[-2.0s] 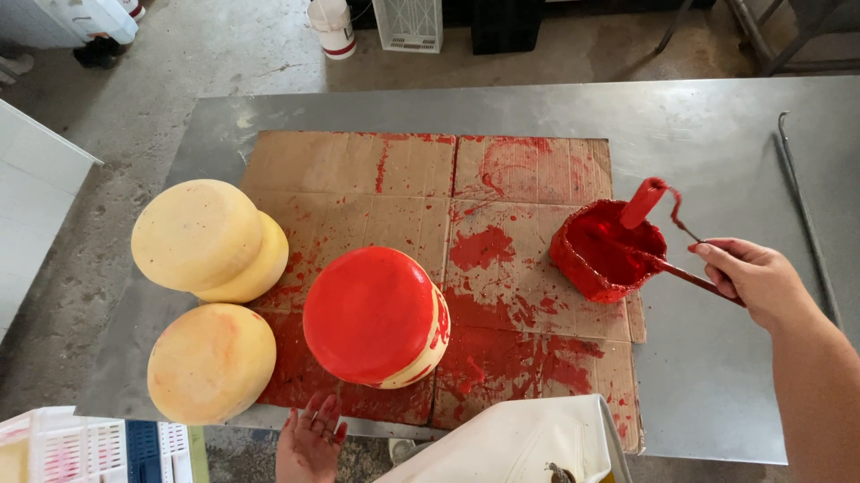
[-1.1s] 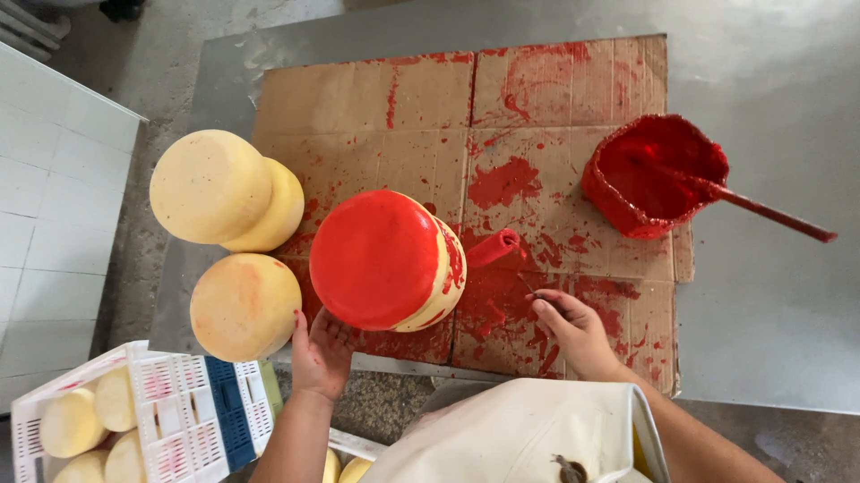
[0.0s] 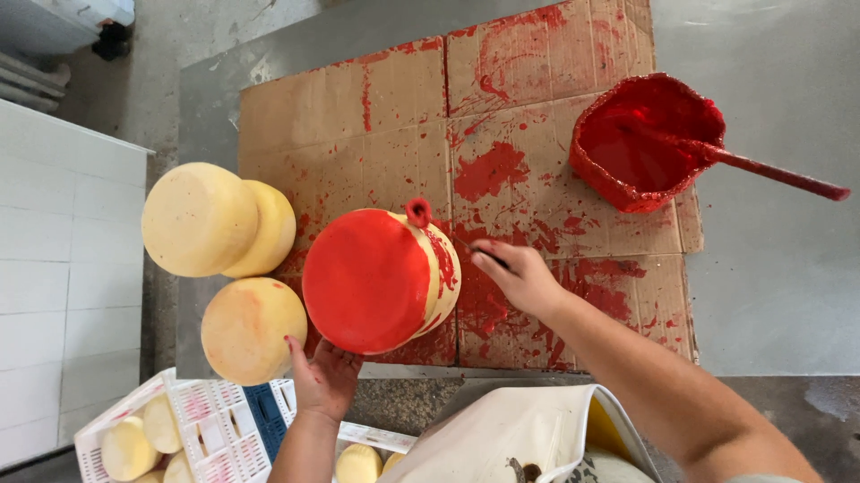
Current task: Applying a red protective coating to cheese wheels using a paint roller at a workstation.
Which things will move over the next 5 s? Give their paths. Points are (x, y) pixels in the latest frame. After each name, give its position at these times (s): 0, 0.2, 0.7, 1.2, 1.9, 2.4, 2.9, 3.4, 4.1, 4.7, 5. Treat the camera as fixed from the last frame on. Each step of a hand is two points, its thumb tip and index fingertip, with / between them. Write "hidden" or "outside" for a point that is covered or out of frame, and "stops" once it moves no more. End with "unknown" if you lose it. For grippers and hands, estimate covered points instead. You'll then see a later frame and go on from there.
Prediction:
small red paint roller: (421, 215) (446, 269) (437, 268) (430, 221) (442, 234) (443, 259) (445, 289) (466, 273) (425, 220) (433, 223) (455, 236)
red-coated cheese wheel: (367, 280) (368, 281) (369, 279) (372, 283) (373, 286) (374, 285) (375, 285) stops
yellow cheese wheel with red smears: (445, 284) (445, 294) (446, 295) (447, 283) (446, 288) (449, 289) (445, 306) (451, 291) (455, 280) stops
left hand: (285, 336)/(334, 331) (284, 333)/(336, 323) (289, 331)/(341, 319) (303, 346)/(358, 335) (296, 340)/(341, 338) (297, 339)/(347, 325) (298, 340)/(350, 324) (316, 350)/(370, 336) (326, 356)/(379, 346) (332, 362)/(392, 345) (334, 358)/(391, 349)
right hand: (477, 260)/(469, 246) (507, 311)/(503, 303) (494, 314)/(492, 302) (485, 260)/(478, 248) (492, 275)/(484, 263) (493, 308)/(489, 290) (505, 339)/(499, 319) (516, 322)/(501, 315) (479, 263)/(475, 252) (489, 263)/(481, 255) (504, 282)/(491, 274)

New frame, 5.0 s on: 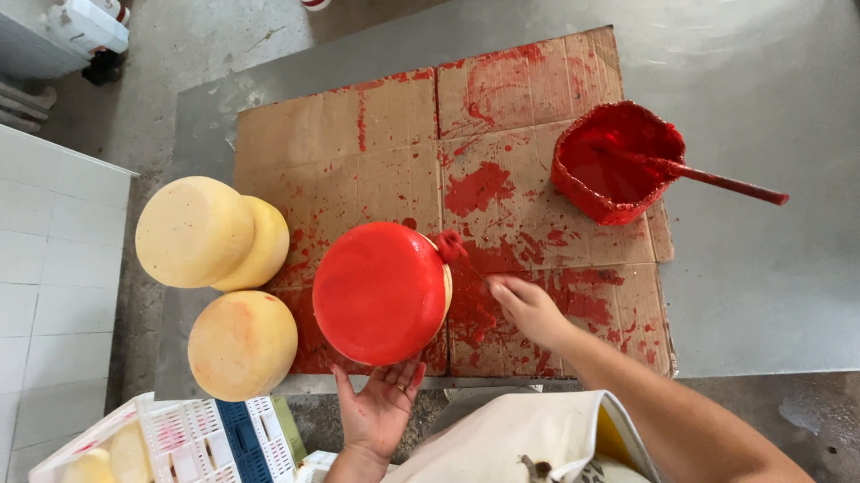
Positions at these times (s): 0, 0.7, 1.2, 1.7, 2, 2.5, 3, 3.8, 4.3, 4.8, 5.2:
small red paint roller: (450, 247) (449, 261) (447, 260) (448, 258) (461, 292) (456, 285) (421, 241) (447, 270) (432, 253) (400, 236) (427, 249)
yellow cheese wheel with red smears: (447, 290) (449, 297) hidden hidden hidden (436, 258) (445, 284) (443, 306) (444, 298) (442, 285) (443, 287)
left hand: (332, 363)/(388, 355) (331, 358)/(390, 347) (311, 353)/(359, 365) (294, 237)/(328, 252) (316, 228)/(350, 246) (271, 289)/(328, 294) (272, 332)/(330, 325) (279, 339)/(331, 328) (282, 349)/(334, 338) (295, 366)/(345, 352) (314, 373)/(366, 363)
right hand: (497, 289)/(484, 283) (493, 313)/(489, 299) (486, 319)/(488, 303) (488, 312)/(485, 303) (491, 351)/(478, 340) (494, 338)/(481, 332) (471, 273)/(468, 270) (486, 318)/(474, 316) (474, 300)/(473, 288) (458, 256)/(459, 260) (486, 278)/(493, 290)

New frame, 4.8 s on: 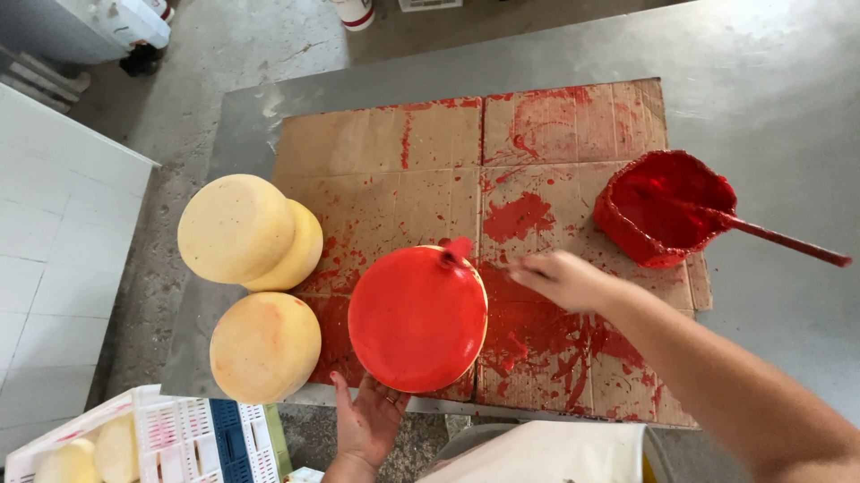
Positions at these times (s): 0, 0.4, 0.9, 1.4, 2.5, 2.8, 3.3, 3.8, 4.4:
small red paint roller: (456, 252) (478, 268) (478, 252) (478, 257) (494, 273) (494, 289) (494, 287) (496, 295) (493, 338)
yellow cheese wheel with red smears: (484, 306) (485, 308) (486, 310) (490, 315) (482, 338) (480, 334) (482, 332) (480, 334) (490, 316)
left hand: (331, 371)/(379, 363) (348, 381)/(400, 376) (351, 385)/(416, 375) (362, 375)/(426, 369) (316, 299)/(370, 299) (316, 316)/(369, 319) (316, 321)/(368, 318) (314, 324)/(367, 320) (322, 346)/(379, 342)
right hand: (515, 278)/(511, 282) (538, 303)/(541, 317) (521, 299)/(504, 299) (522, 303)/(508, 299) (530, 326)/(516, 336) (534, 345)/(523, 335) (533, 342)/(524, 332) (530, 352)/(520, 368) (532, 393)/(517, 387)

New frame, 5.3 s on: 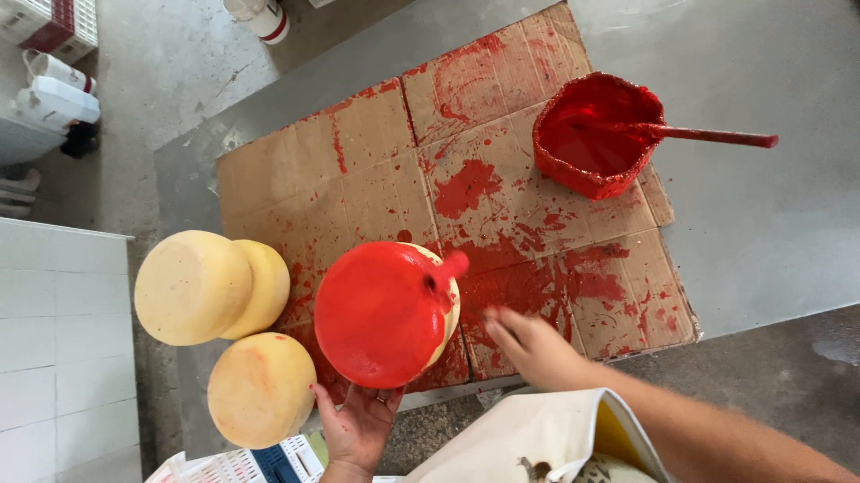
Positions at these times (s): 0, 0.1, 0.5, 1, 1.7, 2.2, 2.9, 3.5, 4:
small red paint roller: (449, 270) (458, 312) (438, 249) (444, 258) (461, 351) (455, 364) (455, 298) (405, 385) (430, 279)
yellow cheese wheel with red smears: (453, 311) (448, 285) (453, 312) (448, 334) (451, 339) (453, 313) stops
left hand: (310, 384)/(366, 360) (309, 382)/(364, 360) (282, 352)/(336, 335) (287, 348)/(338, 337) (277, 357)/(332, 342) (282, 366)/(336, 355) (284, 384)/(333, 375) (293, 383)/(342, 375) (286, 390)/(338, 378)
right hand: (489, 328)/(482, 312) (505, 366)/(499, 350) (486, 287)/(474, 290) (477, 303)/(480, 323) (493, 400)/(492, 410) (480, 420)/(481, 440) (475, 354)/(491, 347) (450, 404)/(464, 406) (461, 310)/(486, 309)

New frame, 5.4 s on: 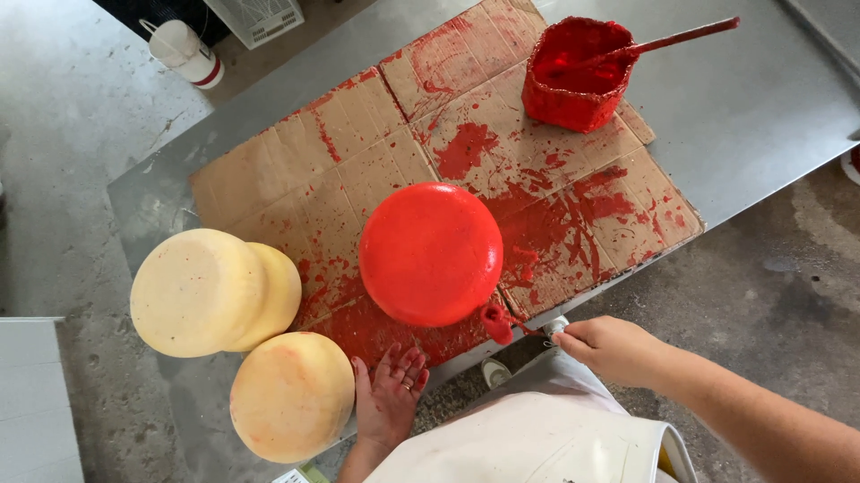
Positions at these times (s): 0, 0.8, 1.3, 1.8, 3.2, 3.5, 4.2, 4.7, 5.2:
small red paint roller: (499, 323) (499, 305) (505, 269) (503, 267) (520, 223) (479, 196) (486, 189) (514, 283) (523, 266)
left hand: (354, 357)/(398, 346) (347, 374)/(391, 359) (353, 363)/(399, 351) (387, 349)/(424, 339) (410, 377)/(443, 354) (419, 375)/(452, 352) (410, 385)/(438, 357) (433, 402)/(461, 376) (421, 418)/(452, 384)
right hand: (555, 338)/(564, 354) (553, 321)/(553, 329) (553, 307)/(557, 316) (557, 293)/(568, 303) (580, 237)/(578, 261) (531, 232)/(548, 235) (533, 219)/(553, 239) (563, 293)/(585, 302) (575, 276)/(598, 286)

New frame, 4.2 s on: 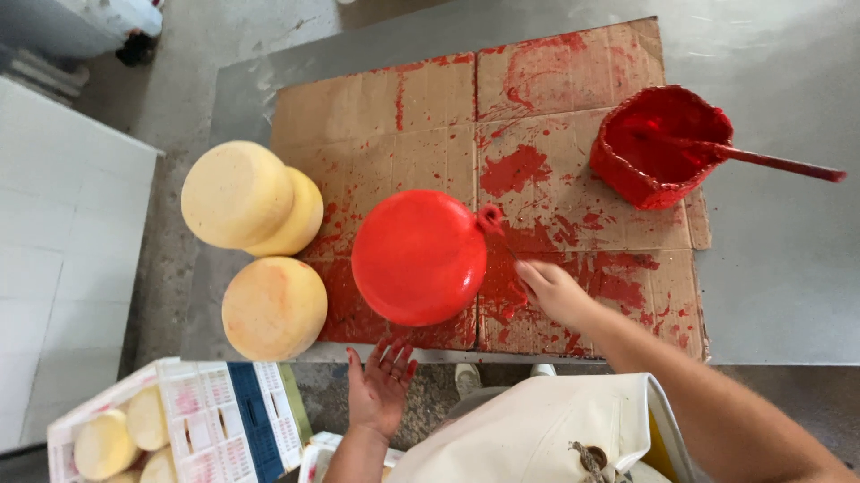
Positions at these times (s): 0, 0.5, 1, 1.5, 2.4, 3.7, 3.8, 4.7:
small red paint roller: (490, 219) (486, 310) (497, 301) (377, 284) (386, 287) (370, 228) (401, 194) hidden
left hand: (348, 350)/(387, 339) (363, 373)/(400, 364) (350, 379)/(390, 366) (278, 382)/(314, 374) (288, 347)/(314, 346) (300, 369)/(325, 361) (302, 369)/(327, 360) (299, 337)/(325, 336)
right hand: (519, 266)/(527, 293) (524, 342)/(539, 360) (536, 334)/(553, 354) (389, 331)/(404, 326) (409, 341)/(408, 365) (363, 186)/(390, 176) (402, 156)/(432, 156) (474, 232)/(506, 221)

